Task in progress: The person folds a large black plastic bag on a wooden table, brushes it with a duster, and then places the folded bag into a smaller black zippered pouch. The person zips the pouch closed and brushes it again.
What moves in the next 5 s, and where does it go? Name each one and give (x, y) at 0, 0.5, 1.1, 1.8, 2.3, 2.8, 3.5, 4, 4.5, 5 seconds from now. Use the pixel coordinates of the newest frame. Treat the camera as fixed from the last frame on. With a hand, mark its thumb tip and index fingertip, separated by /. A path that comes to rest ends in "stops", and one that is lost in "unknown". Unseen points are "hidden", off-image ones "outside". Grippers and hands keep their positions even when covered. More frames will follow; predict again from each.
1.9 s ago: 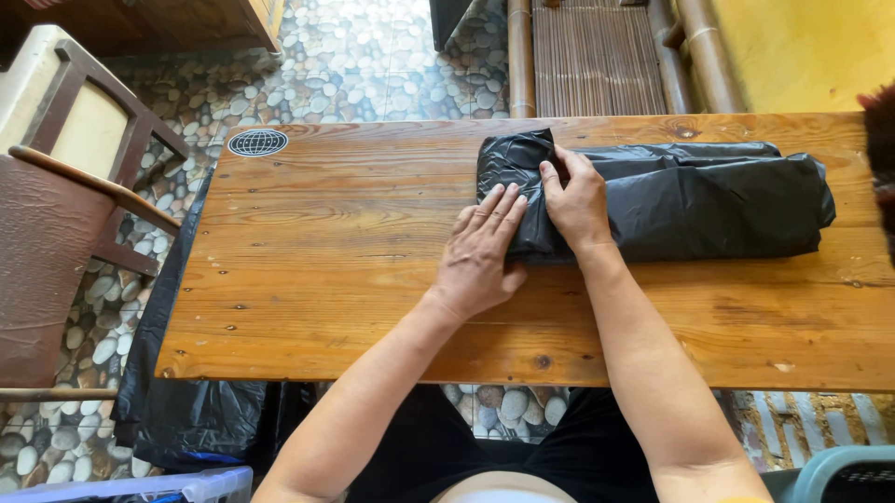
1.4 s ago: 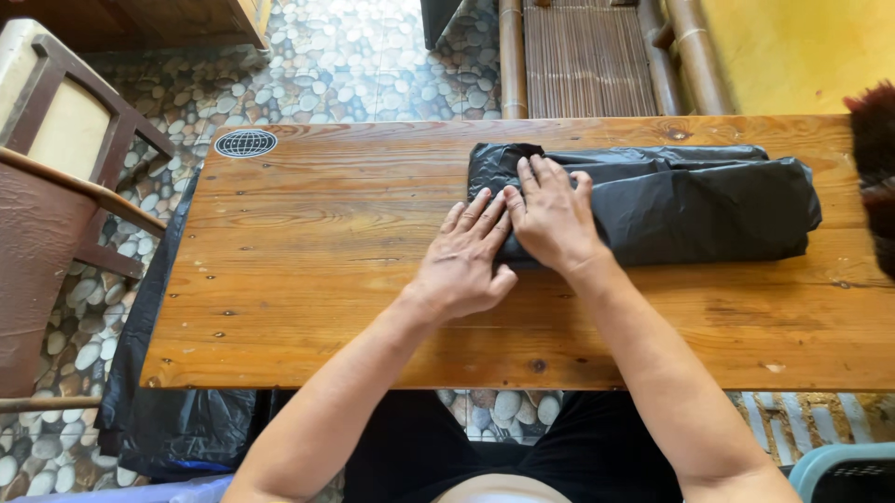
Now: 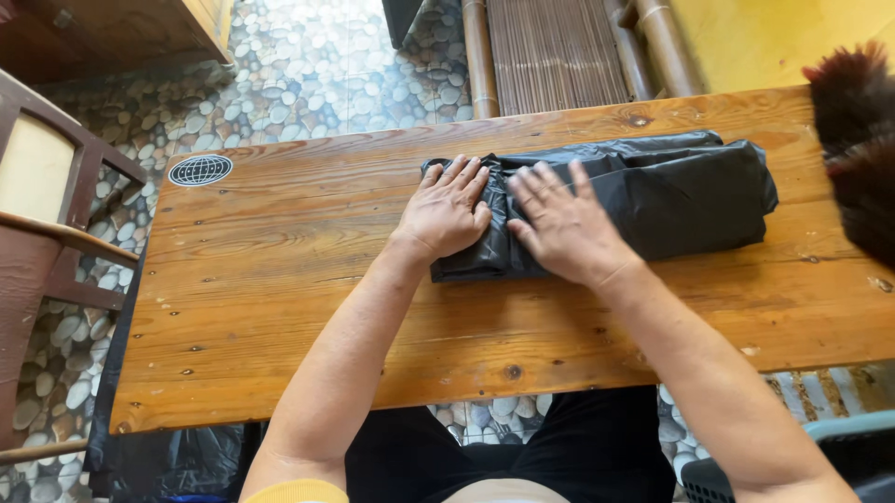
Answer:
large folded black plastic bag: (601, 204) (593, 203) (590, 205) (587, 205) (587, 205) (589, 204) (596, 197) (581, 204) (548, 205) (538, 204)
left hand: (486, 207)/(485, 172) (528, 208)/(483, 169) (547, 219)/(527, 176) (526, 205)/(526, 175) (545, 222)/(553, 197) (552, 218)/(558, 192) (549, 217)/(556, 194) (548, 218)/(556, 195) (551, 221)/(551, 199) (547, 226)/(571, 189)
right hand: (508, 226)/(513, 181) (574, 200)/(576, 166) (626, 196)/(627, 165) (664, 169)/(667, 152) (687, 160)/(688, 153) (775, 224)/(790, 232) (670, 201)/(696, 201) (669, 207)/(675, 188) (609, 246)/(600, 181) (603, 248)/(575, 199)

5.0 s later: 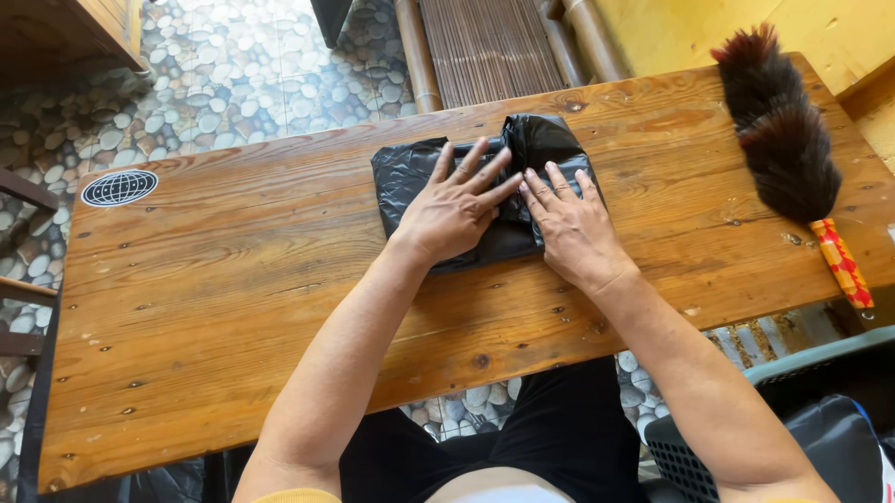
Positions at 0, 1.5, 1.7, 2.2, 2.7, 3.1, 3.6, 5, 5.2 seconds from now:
large folded black plastic bag: (487, 193) (490, 187) (489, 185) (449, 191) (441, 190) (434, 193) (418, 202) (459, 229) (459, 237)
left hand: (498, 214)/(517, 175) (492, 216)/(517, 181) (491, 216)/(516, 180) (453, 162)/(478, 148) (426, 143)/(393, 127) (397, 158)/(372, 151) (403, 163)/(390, 194) (474, 246)/(448, 191) (486, 257)/(449, 194)
right hand: (552, 230)/(521, 186) (527, 193)/(550, 197) (517, 199)/(551, 187) (498, 218)/(489, 181) (476, 238)/(458, 196) (426, 282)/(413, 216) (444, 275)/(415, 242) (457, 259)/(452, 171) (463, 232)/(477, 197)

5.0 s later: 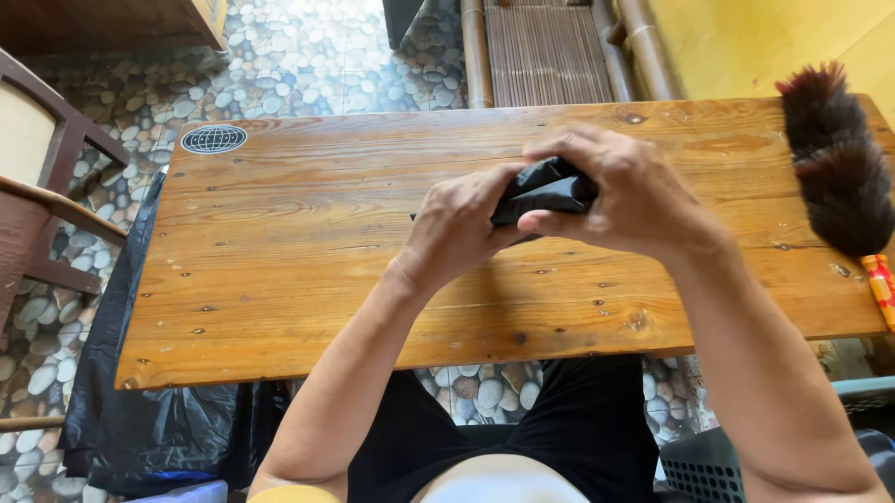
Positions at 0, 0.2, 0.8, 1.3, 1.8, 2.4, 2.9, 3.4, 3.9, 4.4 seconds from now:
large folded black plastic bag: (529, 200) (524, 210) (534, 214) (539, 221) (537, 217) (535, 221) (537, 225) (528, 217) (523, 213) (517, 208)
left hand: (538, 219)/(522, 165) (546, 232)/(523, 169) (485, 195)/(461, 161) (493, 181)/(485, 178) (495, 179)/(481, 184) (472, 172)/(474, 193) (478, 174)/(479, 189) (496, 228)/(474, 229) (486, 233)/(474, 232) (462, 244)/(443, 248)
right hand: (526, 223)/(533, 145) (528, 207)/(545, 177) (600, 171)/(597, 202) (618, 174)/(611, 205) (603, 157)/(586, 166) (610, 148)/(605, 191) (483, 186)/(497, 164) (505, 171)/(519, 163) (501, 156)/(516, 159) (487, 149)/(505, 159)

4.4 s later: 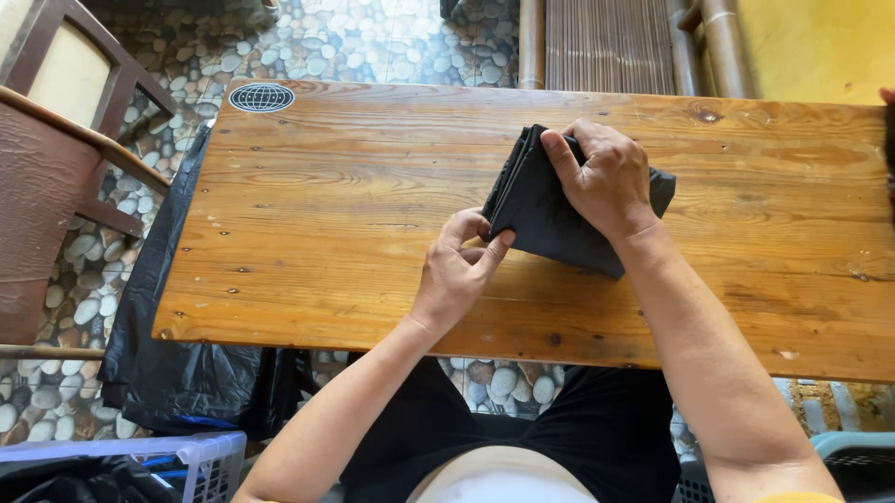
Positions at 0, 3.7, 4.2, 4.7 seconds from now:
large folded black plastic bag: (573, 204) hidden hidden (502, 170)
left hand: (510, 237)/(488, 238) outside outside outside

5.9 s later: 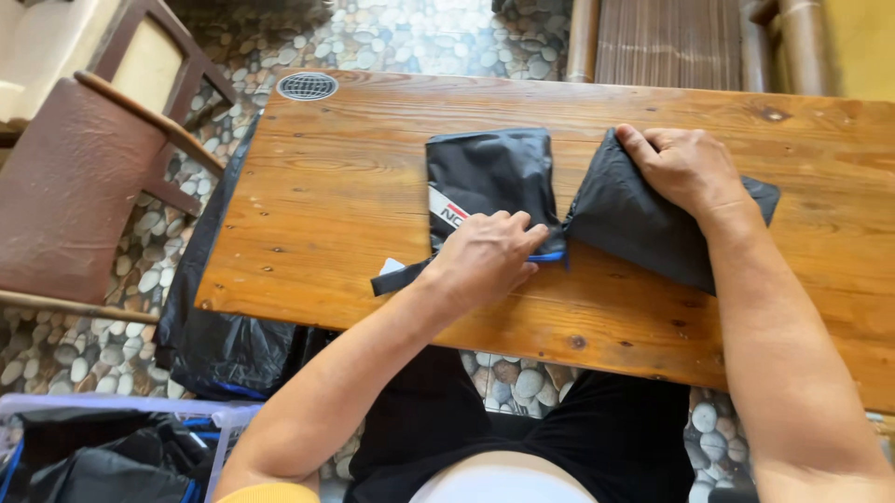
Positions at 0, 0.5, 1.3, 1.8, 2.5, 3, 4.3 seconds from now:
large folded black plastic bag: (660, 212) (686, 218) (659, 202) (620, 209) (612, 210) (607, 208) (604, 202)
black VISION pouch with blue zipper: (492, 193) (465, 210) (499, 186) (490, 149) (474, 146) (467, 153) (520, 78)
left hand: (534, 268)/(529, 243) (552, 211)/(565, 186) (578, 125)/(555, 135) (573, 112)/(556, 132) (540, 120)/(541, 125) (535, 119)/(523, 124) (532, 161)/(520, 150)
right hand: (620, 128)/(629, 148) (659, 120)/(670, 160) (652, 106)/(677, 146) (594, 139)/(620, 154) (569, 159)/(594, 152) (556, 169)/(582, 159) (636, 124)/(640, 98)

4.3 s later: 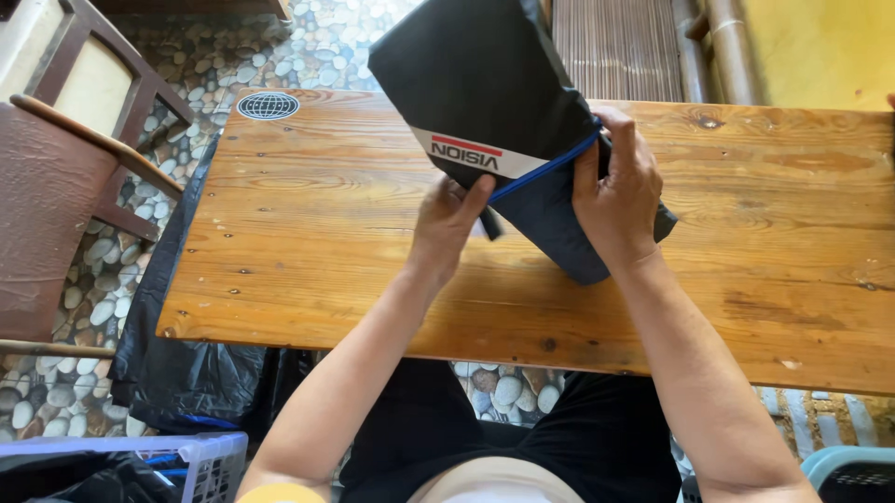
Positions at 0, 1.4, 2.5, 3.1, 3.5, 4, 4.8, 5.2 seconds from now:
large folded black plastic bag: (566, 210) hidden (623, 221) (630, 180) (673, 150) (625, 183) (619, 172) (621, 167)
black VISION pouch with blue zipper: (482, 95) (644, 201) (541, 149) (545, 191) (609, 194) (615, 233) (607, 227) (605, 227)
left hand: (498, 173)/(486, 163) (594, 285)/(580, 218) (577, 220)/(570, 217) (613, 221)/(637, 201) (652, 281)/(638, 252) (599, 210)/(593, 180) (605, 203)/(585, 183) (605, 203)/(597, 181)
right hand: (591, 137)/(593, 113) (645, 253)/(646, 205) (604, 224)/(635, 155) (584, 205)/(638, 139) (644, 186)/(638, 121) (625, 228)/(633, 168) (616, 214)/(611, 182) (618, 222)/(614, 197)

